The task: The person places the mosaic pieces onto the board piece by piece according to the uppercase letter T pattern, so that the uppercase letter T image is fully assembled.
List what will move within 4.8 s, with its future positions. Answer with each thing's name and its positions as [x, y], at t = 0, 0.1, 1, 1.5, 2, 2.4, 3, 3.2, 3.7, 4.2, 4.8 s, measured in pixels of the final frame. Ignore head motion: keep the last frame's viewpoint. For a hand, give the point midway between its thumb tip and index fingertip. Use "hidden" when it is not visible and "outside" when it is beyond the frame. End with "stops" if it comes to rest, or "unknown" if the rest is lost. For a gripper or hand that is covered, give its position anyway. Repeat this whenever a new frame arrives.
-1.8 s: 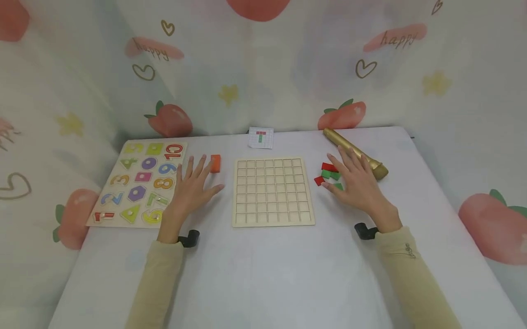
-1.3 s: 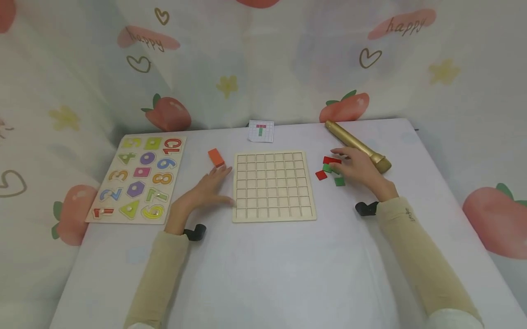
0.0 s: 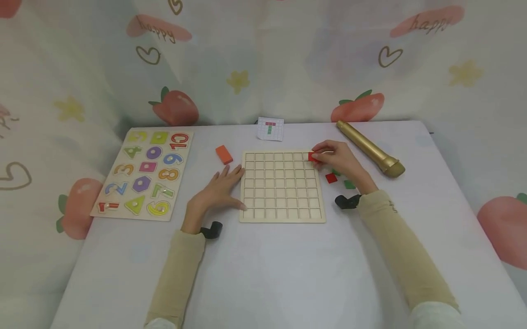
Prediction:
red square mosaic tile: [312, 156] [307, 157] [271, 163] stops
red square mosaic tile: [331, 178] [331, 178] [331, 178] [331, 178] [331, 178] [331, 178] [332, 178] [331, 177] [322, 170] [300, 165] [282, 164]
right hand: [322, 153] [317, 155] [282, 161] [280, 164] [294, 161] [324, 167] [341, 178] [340, 178] [330, 172] [309, 167] [291, 165]

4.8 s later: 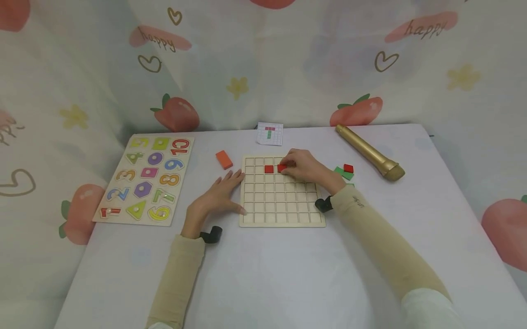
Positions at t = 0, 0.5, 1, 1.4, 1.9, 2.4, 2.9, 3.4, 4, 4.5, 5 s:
red square mosaic tile: [348, 168] [348, 168] [348, 168] [348, 168] [348, 167] [348, 167] [341, 167] [322, 166] [300, 167] [290, 168] [288, 169]
right hand: [290, 169] [287, 169] [302, 167] [324, 165] [350, 165] [356, 169] [349, 168] [331, 168] [308, 169] [298, 169] [297, 169]

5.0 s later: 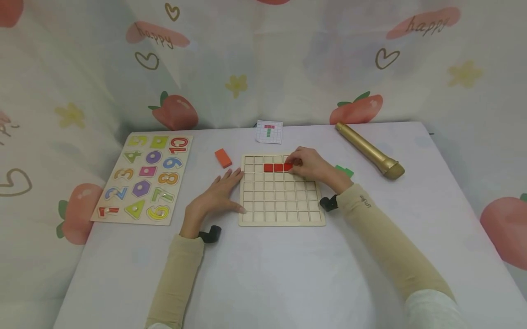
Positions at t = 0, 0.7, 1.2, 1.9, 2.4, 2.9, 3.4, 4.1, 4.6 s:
green square mosaic tile: [339, 168] [339, 168] [339, 168] [335, 171] [322, 169] [307, 170] [290, 174] [279, 176] [278, 176]
right hand: [297, 168] [324, 166] [345, 169] [345, 171] [331, 170] [316, 172] [300, 174] [289, 176] [294, 177]

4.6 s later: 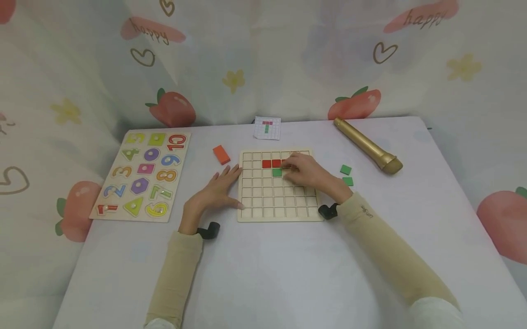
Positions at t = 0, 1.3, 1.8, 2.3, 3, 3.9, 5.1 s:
green square mosaic tile: [348, 181] [348, 180] [340, 181] [317, 177] [289, 178] [276, 181] [277, 182]
right hand: [292, 172] [355, 181] [349, 182] [327, 178] [298, 179] [285, 182] [332, 169]

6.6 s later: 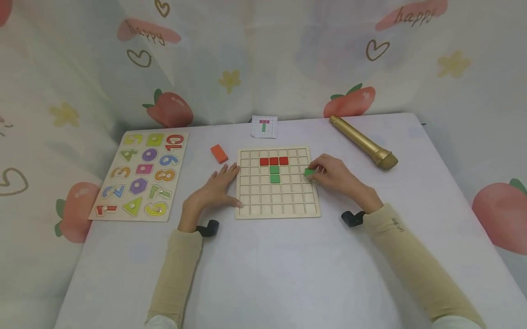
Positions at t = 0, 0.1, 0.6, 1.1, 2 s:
green square mosaic tile: [310, 172] [305, 175] [286, 182] [277, 187] [275, 188]
right hand: [318, 174] [313, 176] [295, 184] [284, 188] [281, 187]

